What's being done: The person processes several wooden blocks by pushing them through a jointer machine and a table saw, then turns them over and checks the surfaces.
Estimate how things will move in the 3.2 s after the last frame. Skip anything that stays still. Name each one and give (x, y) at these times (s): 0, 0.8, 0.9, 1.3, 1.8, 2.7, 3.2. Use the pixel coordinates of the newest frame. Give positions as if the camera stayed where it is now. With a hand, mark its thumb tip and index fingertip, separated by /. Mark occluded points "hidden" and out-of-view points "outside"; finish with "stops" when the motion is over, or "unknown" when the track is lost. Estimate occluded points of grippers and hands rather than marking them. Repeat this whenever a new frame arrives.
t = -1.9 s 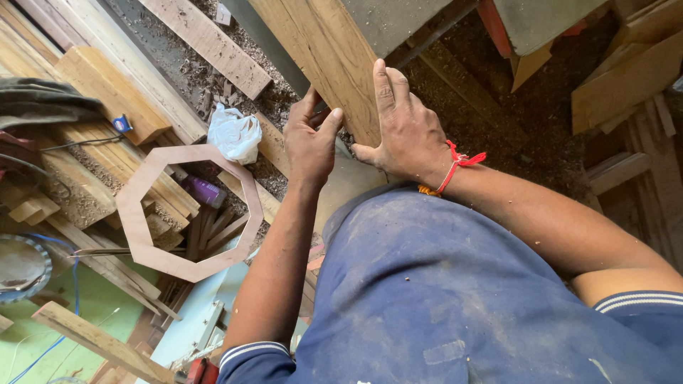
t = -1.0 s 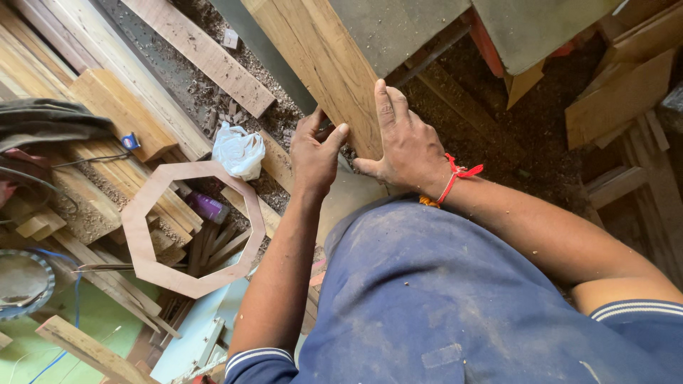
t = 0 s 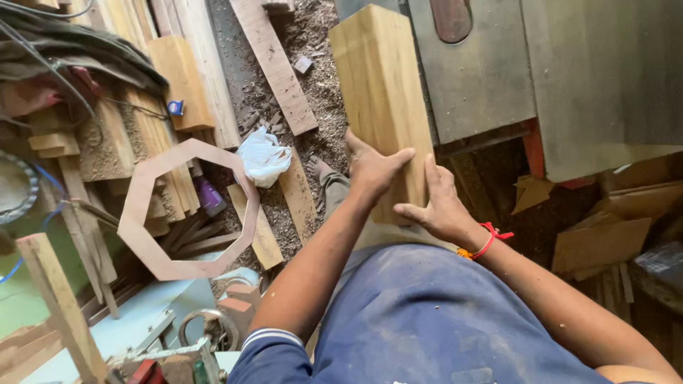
wooden block with dark grain streaks: (382, 107) (351, 130) (318, 138) (274, 148) (273, 116) (276, 79) (276, 79)
left hand: (411, 153)/(344, 129) (341, 165)/(304, 145) (320, 166)/(274, 150) (288, 155)/(253, 165) (281, 128)/(251, 131) (232, 80)/(221, 84) outside
right hand: (399, 207)/(429, 156) (379, 144)/(380, 126) (361, 128)/(360, 110) (347, 73)/(345, 52) (361, 73)/(365, 60) (363, 41)/(366, 29) outside

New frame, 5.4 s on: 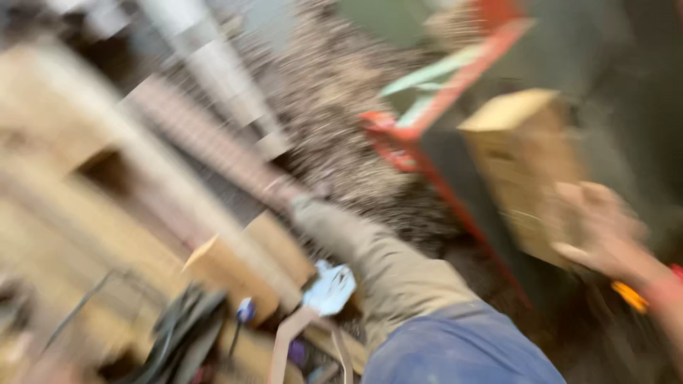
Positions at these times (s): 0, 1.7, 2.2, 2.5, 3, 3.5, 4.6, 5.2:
wooden block with knot hole and white specks: (525, 173) hidden (479, 317) stops
wooden block with pale edge and rough groove: hidden (100, 39) (278, 272) (394, 350) (510, 351) (466, 354) (472, 334) (498, 355)
right hand: (545, 248)/(563, 185) (122, 63)/(125, 17) (315, 281)/(284, 273) outside/(413, 320) outside/(484, 362) outside/(464, 344) (486, 371)/(461, 348) outside/(481, 366)

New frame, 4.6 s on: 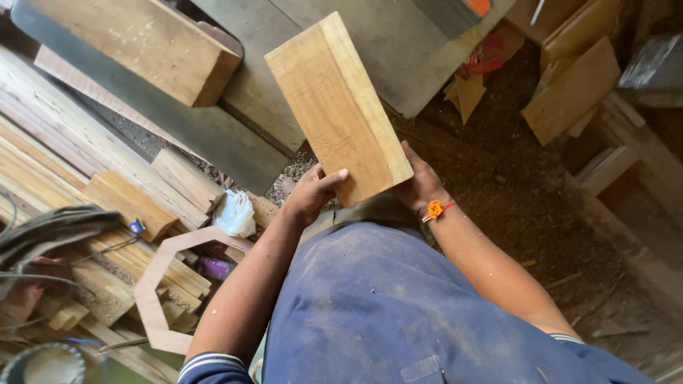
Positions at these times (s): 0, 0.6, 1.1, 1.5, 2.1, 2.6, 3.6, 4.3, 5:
wooden block with knot hole and white specks: (144, 45) (144, 45) (144, 45) (144, 45) (144, 45) (144, 45) (144, 45) (103, 53) (278, 69)
wooden block with pale edge and rough groove: (338, 109) (361, 101) (379, 106) (341, 100) (325, 57) (337, 96) (407, 95) (202, 198) (215, 132)
left hand: (344, 172)/(349, 159) (352, 174)/(353, 162) (368, 177)/(358, 145) (291, 131)/(325, 131) (311, 124)/(248, 20) (314, 130)/(268, 44) (304, 157)/(278, 132) (211, 225)/(222, 205) (214, 157)/(212, 154)
right hand: (407, 143)/(378, 144) (441, 153)/(404, 144) (433, 171)/(395, 161) (406, 187)/(398, 137) (388, 119)/(392, 50) (379, 164)/(380, 95) (415, 147)/(446, 74) (195, 126)/(186, 39) (328, 156)/(349, 83)

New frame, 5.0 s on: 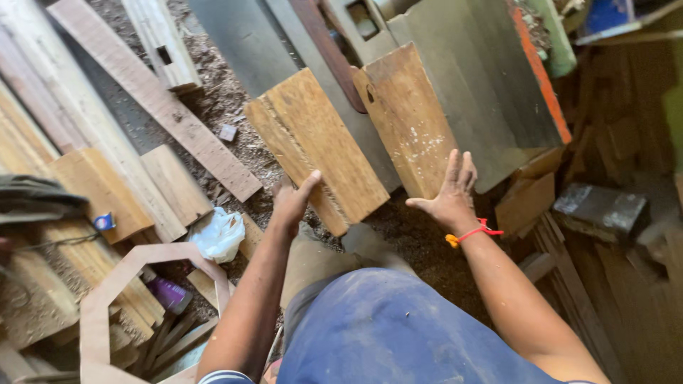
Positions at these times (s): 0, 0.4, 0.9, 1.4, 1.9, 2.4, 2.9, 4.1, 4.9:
wooden block with knot hole and white specks: (411, 119) (449, 123) (525, 164) (547, 180) (560, 182) (535, 184) (495, 182) (459, 184) (530, 186)
left hand: (317, 174)/(299, 167) (329, 162)/(286, 154) (485, 241)/(459, 191) (511, 252)/(482, 196) (527, 263)/(526, 206) (505, 247)/(474, 210) (470, 241)/(458, 218) (461, 246)/(424, 224) (465, 234)/(456, 219)
right hand: (411, 202)/(459, 149) (480, 193)/(448, 170) (553, 232)/(497, 203) (574, 239)/(514, 218) (556, 241)/(515, 225) (545, 264)/(513, 228) (522, 251)/(482, 225) (472, 243)/(457, 228) (486, 246)/(537, 209)

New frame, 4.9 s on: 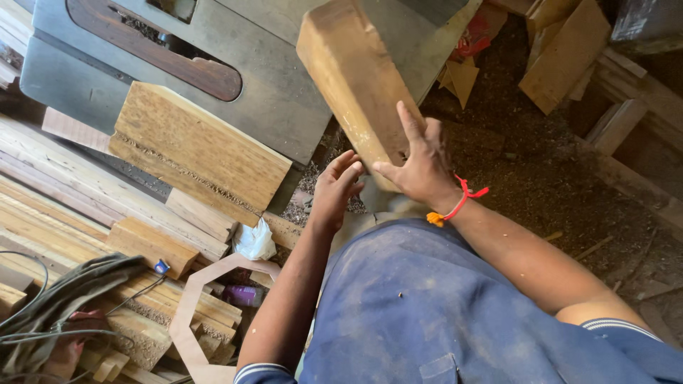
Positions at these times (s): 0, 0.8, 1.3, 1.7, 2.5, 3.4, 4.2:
wooden block with knot hole and white specks: (361, 91) (392, 124) (409, 117) (415, 114) (363, 131) (378, 159) (392, 100)
left hand: (357, 168)/(356, 152) (352, 109)/(341, 83) (369, 103)/(350, 91) (378, 110)/(349, 102) (287, 141)/(324, 111) (296, 147)/(333, 125) (327, 115)/(351, 103)
right hand: (379, 170)/(404, 104) (445, 191)/(429, 134) (447, 151)/(416, 140) (433, 139)/(400, 132) (408, 205)/(424, 122) (417, 187)/(402, 174) (415, 127)/(416, 78)

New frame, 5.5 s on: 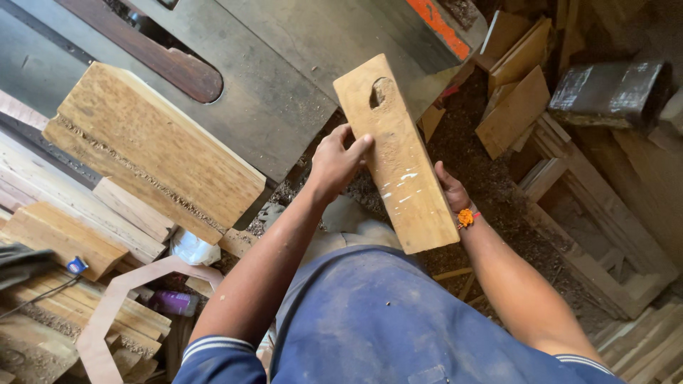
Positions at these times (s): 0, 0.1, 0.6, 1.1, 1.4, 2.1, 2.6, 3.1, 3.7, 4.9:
wooden block with knot hole and white specks: (397, 153) (392, 153) (391, 118) (364, 133) (361, 135) (381, 101) (374, 81) (343, 88) (364, 64) outside
wooden block with pale edge and rough groove: (155, 151) (155, 151) (155, 151) (155, 151) (155, 151) (155, 151) (155, 151) (155, 151) (155, 151) (197, 147)
left hand: (366, 137)/(362, 129) (366, 144)/(363, 127) (378, 157)/(373, 141) (353, 152)/(360, 160) (320, 165)/(346, 161) (369, 146)/(374, 132) (356, 161)/(362, 145) (239, 203)/(245, 186) (274, 179)/(279, 165) (50, 106)/(99, 101)
right hand: (441, 165)/(409, 171) (440, 170)/(408, 174) (410, 177)/(433, 114) (374, 198)/(397, 149) (367, 217)/(374, 180) (396, 165)/(407, 114) (398, 160)/(409, 97) (384, 139)/(384, 68) (411, 92)/(419, 48) (330, 35)/outside

